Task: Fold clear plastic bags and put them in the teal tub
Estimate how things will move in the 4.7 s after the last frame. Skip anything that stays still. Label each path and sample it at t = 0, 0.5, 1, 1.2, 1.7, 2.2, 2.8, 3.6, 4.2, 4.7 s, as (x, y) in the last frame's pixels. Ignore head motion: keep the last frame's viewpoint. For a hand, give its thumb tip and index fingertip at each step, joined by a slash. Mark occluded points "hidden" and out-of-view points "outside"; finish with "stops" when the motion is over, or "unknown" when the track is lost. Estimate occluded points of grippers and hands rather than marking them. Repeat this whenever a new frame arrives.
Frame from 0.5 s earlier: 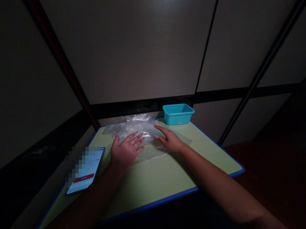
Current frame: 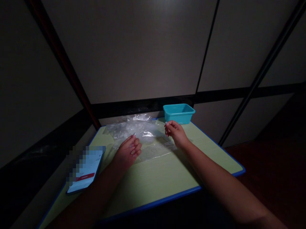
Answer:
left hand: (136, 135)/(133, 142) (129, 134)/(133, 142) (125, 133)/(136, 137) (125, 133)/(136, 138) (125, 133)/(137, 138) (127, 132)/(138, 139) (153, 163)/(149, 147) (156, 162)/(148, 148) (146, 161)/(133, 148) (151, 162)/(148, 145)
right hand: (165, 123)/(167, 127) (178, 114)/(180, 125) (180, 113)/(181, 126) (180, 113)/(179, 125) (176, 115)/(174, 125) (169, 119)/(169, 127) (151, 154)/(147, 144) (151, 154)/(147, 144) unknown

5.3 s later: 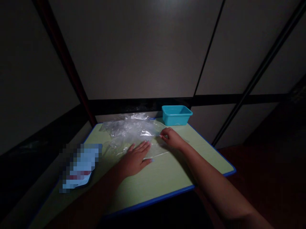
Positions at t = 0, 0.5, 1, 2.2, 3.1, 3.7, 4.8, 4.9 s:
left hand: (150, 159)/(152, 146) (149, 158)/(149, 146) (149, 159)/(150, 147) (151, 161)/(150, 145) (155, 170)/(153, 150) (160, 165)/(158, 147) (148, 155)/(147, 143) (147, 155)/(146, 143)
right hand: (160, 136)/(160, 137) (160, 146)/(163, 142) (158, 145)/(163, 142) (158, 152)/(161, 143) (161, 148)/(166, 147) (162, 146)/(163, 148) (160, 146)/(163, 145) (160, 146)/(162, 145)

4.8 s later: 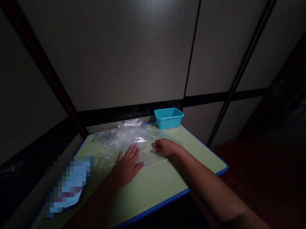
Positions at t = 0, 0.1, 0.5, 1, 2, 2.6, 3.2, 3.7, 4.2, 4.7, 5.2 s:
left hand: (142, 162)/(141, 149) (142, 163)/(140, 150) (143, 164)/(141, 150) (139, 153)/(134, 138) (142, 158)/(136, 140) (138, 154)/(133, 157) (136, 153)/(134, 151) (94, 146)/(100, 131) (108, 139)/(130, 135) (125, 152)/(143, 179) (122, 141)/(122, 145)
right hand: (155, 152)/(157, 150) (154, 152)/(157, 150) (154, 152)/(157, 150) (153, 152)/(155, 148) (155, 151)/(155, 149) (156, 151)/(155, 149) (155, 151)/(156, 149) (156, 145)/(157, 143) (185, 117)/(178, 113) (165, 152)/(156, 167) (156, 140)/(158, 139)

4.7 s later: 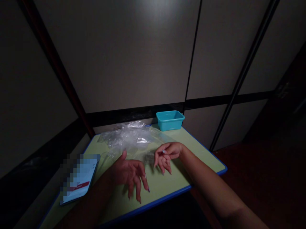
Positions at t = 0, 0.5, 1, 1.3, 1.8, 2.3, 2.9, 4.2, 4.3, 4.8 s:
clear plastic bag: (140, 156) (140, 156) (138, 156) (138, 157) (139, 157) (138, 157) (139, 157) (135, 153) (135, 152) (132, 152)
left hand: (129, 150)/(145, 174) (126, 141)/(126, 144) (149, 166)/(145, 152) (148, 166)/(146, 152) (149, 166)/(147, 152) (149, 166)/(147, 153) (149, 167)/(146, 153) (145, 156)/(144, 145) stops
right hand: (165, 151)/(157, 165) (157, 140)/(159, 140) (160, 156)/(162, 152) (160, 158)/(163, 154) (160, 151)/(163, 153) (158, 153)/(158, 150) (160, 152)/(157, 148) (156, 134)/(153, 138) (156, 132)/(153, 137) (150, 158)/(145, 151)

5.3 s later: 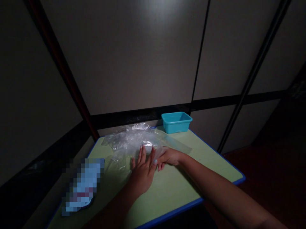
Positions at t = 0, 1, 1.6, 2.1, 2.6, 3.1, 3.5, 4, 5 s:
clear plastic bag: (139, 156) (141, 161) (139, 162) (138, 165) (138, 165) (140, 164) (140, 161) stops
left hand: (154, 159)/(153, 147) (150, 151)/(155, 150) (146, 148)/(147, 152) (146, 150)/(145, 157) (146, 153)/(142, 160) unknown
right hand: (155, 162)/(154, 164) (153, 157)/(154, 159) (153, 162)/(153, 163) (154, 168)/(154, 166) (154, 171)/(157, 168) (155, 167)/(160, 164) (156, 162)/(161, 162) (157, 158)/(160, 160) (158, 156)/(156, 157)

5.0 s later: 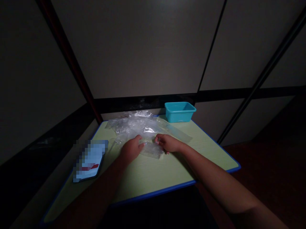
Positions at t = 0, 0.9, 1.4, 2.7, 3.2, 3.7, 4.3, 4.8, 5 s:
left hand: (144, 144)/(143, 140) (149, 148)/(154, 139) (152, 153)/(154, 142) (154, 159)/(156, 144) (155, 159)/(156, 142) (158, 162)/(156, 143) (160, 162)/(158, 143) (158, 158)/(159, 145) (159, 159)/(159, 145)
right hand: (158, 143)/(156, 144) (163, 148)/(156, 148) (157, 148)/(153, 143) (160, 146)/(157, 143) (156, 148)/(156, 144) (159, 148)/(157, 141) (165, 156)/(162, 136) (161, 151)/(160, 135) (163, 151)/(159, 136)

